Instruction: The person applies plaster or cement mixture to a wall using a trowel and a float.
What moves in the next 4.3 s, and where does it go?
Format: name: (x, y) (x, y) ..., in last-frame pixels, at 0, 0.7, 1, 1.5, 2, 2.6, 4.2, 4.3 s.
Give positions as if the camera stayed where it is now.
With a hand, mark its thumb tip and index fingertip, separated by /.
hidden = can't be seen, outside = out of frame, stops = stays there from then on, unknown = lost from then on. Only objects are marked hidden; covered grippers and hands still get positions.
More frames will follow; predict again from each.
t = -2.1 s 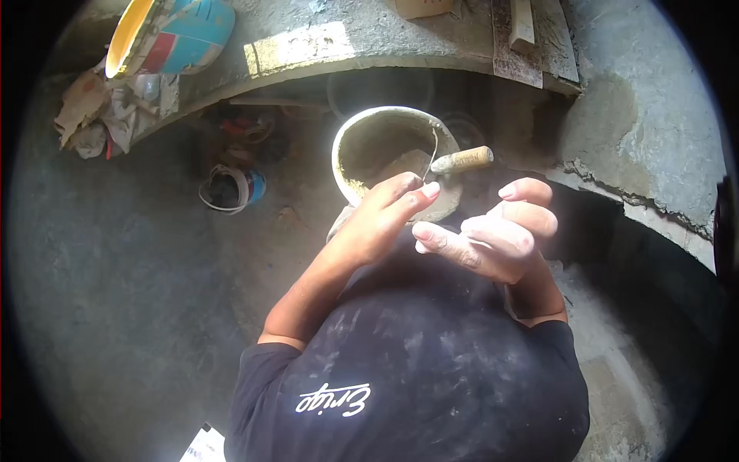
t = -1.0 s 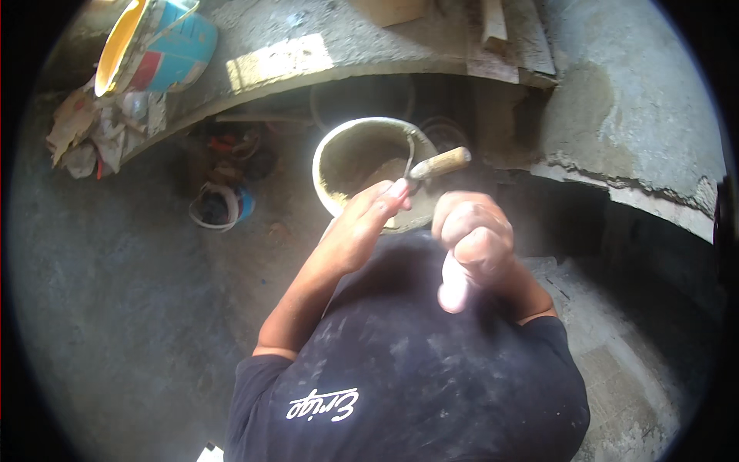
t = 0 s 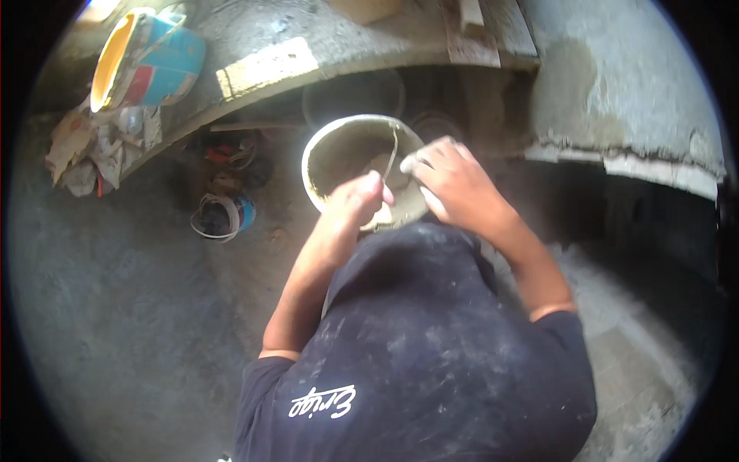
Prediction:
mortar-coated bucket with wire handle: (363, 169) (376, 173) (385, 168) (390, 161) (375, 156) (372, 120) (427, 135) (424, 135)
wooden-handled metal trowel: (406, 171) (402, 168) (400, 194) (400, 194) (390, 185) (416, 191) (511, 188) (513, 189)
left hand: (371, 174)/(390, 201) (332, 172)/(372, 208) (371, 170)/(393, 208) (353, 136)/(388, 184) (318, 115)/(359, 163) (350, 97)/(390, 152) (409, 132)/(423, 155) (405, 133)/(419, 156)
right hand: (428, 184)/(425, 176) (425, 180)/(426, 177) (420, 201)/(421, 200) (417, 176)/(426, 189) (429, 179)/(421, 190) (412, 233)/(426, 218) (501, 209)/(502, 206) (503, 209)/(504, 206)

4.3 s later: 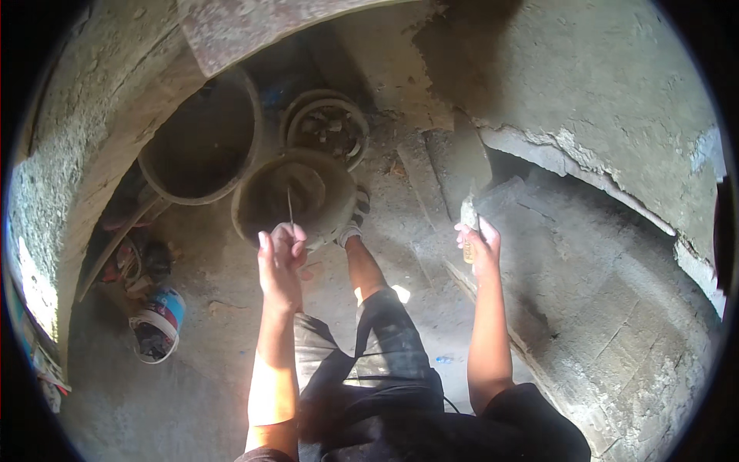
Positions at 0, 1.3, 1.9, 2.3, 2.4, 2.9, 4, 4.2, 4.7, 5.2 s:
mortar-coated bucket with wire handle: (293, 201) (253, 231) (251, 233) (255, 237) (257, 236) (252, 238) (255, 238) (252, 238) (241, 240) (233, 257)
wooden-handled metal trowel: (470, 187) (481, 175) (466, 188) (457, 196) (454, 192) (467, 201) (440, 170) (456, 155) (462, 157) (459, 164)
left hand: (257, 230)/(304, 238) (237, 263)/(271, 275) (236, 267)/(267, 278) (239, 268)/(273, 278) (239, 267)/(274, 277) (239, 272)/(269, 282) (245, 275)/(273, 281) (250, 277)/(271, 279) (247, 280)/(264, 281) (234, 292)/(251, 294)
right hand: (464, 228)/(463, 218) (476, 216)/(477, 200) (480, 218)/(467, 216) (476, 227)/(462, 224) (462, 228)/(458, 226) (465, 224)/(460, 235) (441, 195)/(440, 202) (449, 189)/(450, 192) (457, 189)/(457, 195) (452, 195)/(452, 204)

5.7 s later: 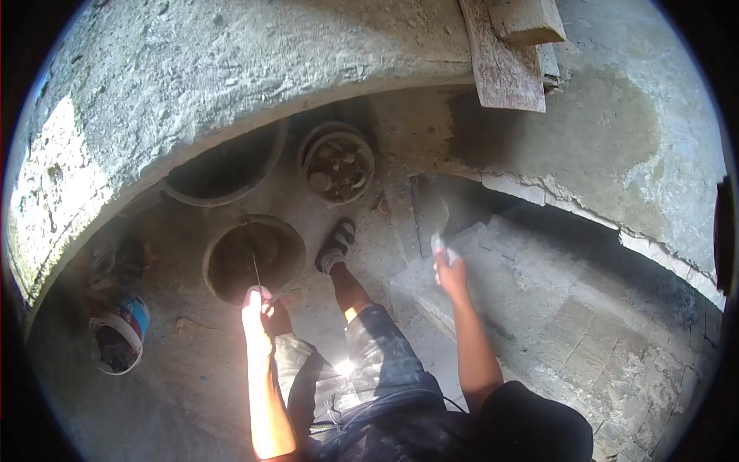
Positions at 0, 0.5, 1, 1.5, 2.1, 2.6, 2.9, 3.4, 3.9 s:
mortar-coated bucket with wire handle: (254, 260) (267, 254) (266, 255) (263, 255) (277, 253) (276, 251) (277, 252) (284, 252) (292, 253)
wooden-handled metal trowel: (436, 230) (456, 220) (455, 226) (460, 229) (463, 216) (463, 217) (456, 214) (435, 242) (312, 270)
left hand: (253, 290)/(267, 301) (266, 292)/(278, 301) (270, 290)/(280, 301) (267, 286)/(276, 300) (282, 286)/(290, 299) (281, 285)/(290, 297) (280, 283)/(289, 297) (296, 282)/(303, 294) (308, 289)/(309, 303)
right hand: (441, 247)/(438, 260) (452, 238)/(449, 251) (454, 246)/(451, 257) (463, 245)/(455, 259) (466, 236)/(460, 250) (466, 238)/(460, 251) (464, 229)/(457, 242) (449, 271)/(445, 281) (431, 251)/(429, 249)

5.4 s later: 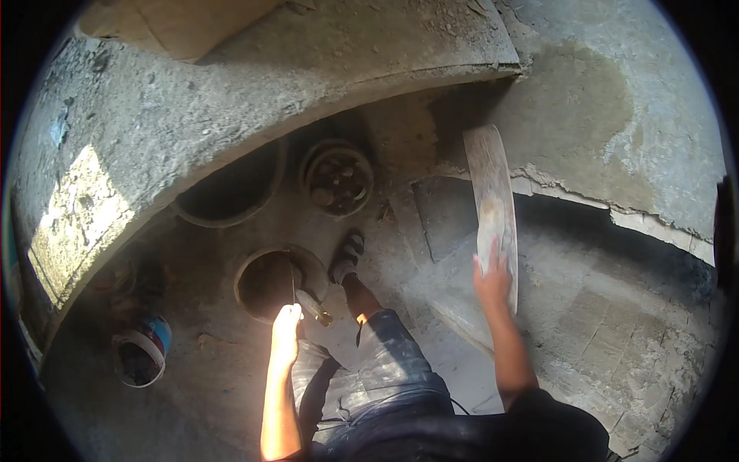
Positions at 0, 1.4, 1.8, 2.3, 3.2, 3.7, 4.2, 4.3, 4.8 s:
mortar-coated bucket with wire handle: (281, 284) (285, 279) (284, 277) (289, 274) (289, 271) (283, 275) (265, 276) (274, 276) (329, 268)
wooden-handled metal trowel: (300, 293) (303, 285) (302, 282) (307, 281) (303, 278) (301, 277) (286, 281) (291, 281) (350, 271)
long wooden plastering float: (493, 217) (464, 207) (462, 207) (460, 209) (329, 270) (496, 242) hidden hidden hidden
left hand: (294, 309)/(298, 321) (301, 315)/(305, 318) (300, 309)/(303, 320) (302, 309)/(303, 321) (326, 303)/(318, 304) (301, 297)/(303, 311) (313, 302)/(310, 314) (328, 303)/(318, 317) (376, 297)/(362, 307)
right hand: (474, 261)/(495, 237) (451, 244)/(465, 218) (449, 246)/(471, 222) (449, 252)/(470, 225) (337, 320)/(353, 287) (450, 316)/(488, 287) (421, 268)/(426, 248) (365, 304)/(366, 283) (368, 301)/(366, 273)

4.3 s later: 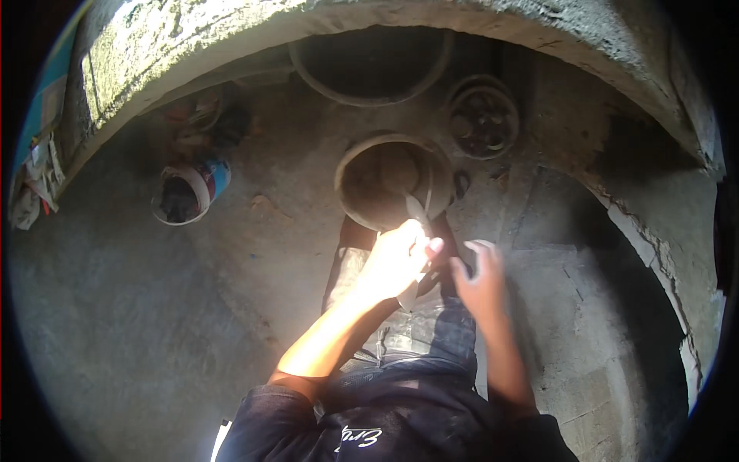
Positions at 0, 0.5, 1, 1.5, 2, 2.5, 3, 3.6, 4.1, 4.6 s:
mortar-coated bucket with wire handle: (394, 182) (450, 204) (472, 212) (463, 207) (476, 162) (457, 126) (442, 154) (439, 152) (426, 155) (427, 166)
wooden-handled metal trowel: (410, 198) (458, 215) (461, 233) (449, 245) (471, 250) (527, 233) (584, 235) (576, 227) (595, 214) (595, 207)
left hand: (437, 242)/(417, 249) (480, 261)/(459, 262) (495, 267)/(478, 271) (483, 257)/(470, 259) (470, 191)/(457, 210) (436, 142)/(431, 160) (423, 168)/(420, 187) (422, 175)/(416, 196) (409, 175)/(403, 195) (413, 186)/(406, 205)
right hand: (465, 261)/(479, 241) (458, 254)/(472, 226) (470, 271)/(475, 248) (477, 281)/(471, 258) (485, 289)/(489, 268) (510, 287)/(515, 260) (546, 251)/(554, 244) (558, 258)/(555, 244) (577, 240)/(572, 229) (573, 233)/(569, 225)

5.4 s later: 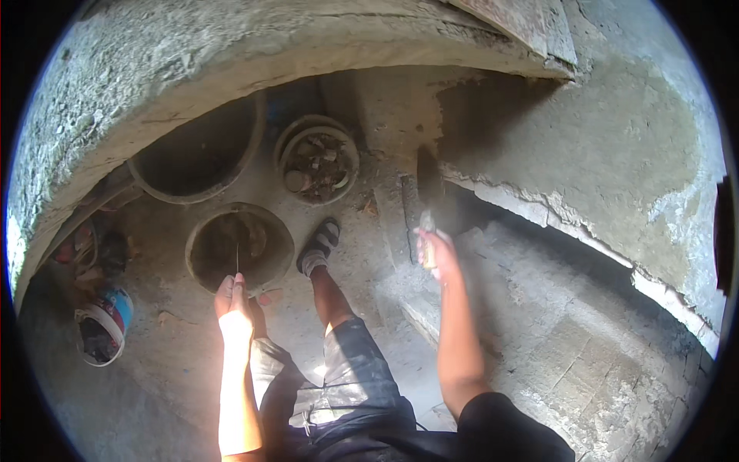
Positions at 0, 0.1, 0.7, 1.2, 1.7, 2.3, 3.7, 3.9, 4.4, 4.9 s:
mortar-coated bucket with wire handle: (240, 249) (240, 249) (240, 249) (235, 250) (230, 250) (239, 250) (232, 250) (237, 255) (236, 278) (216, 290)
wooden-handled metal trowel: (428, 206) (414, 227) (481, 198) (469, 197) (463, 200) (473, 193) (404, 235) (310, 291) (259, 282) (237, 290)
long wooden plastering float: (514, 17) (514, 17) (514, 17) (514, 17) (514, 17) (514, 17) (514, 17) (514, 17) (514, 17) (584, 87)
right hand: (425, 229)/(420, 229) (409, 253)/(410, 252) (464, 234)/(468, 229) (449, 230)/(461, 223) (446, 234)/(455, 227) (450, 224)/(461, 220) (401, 272)/(402, 282) (340, 322)/(346, 321) unknown

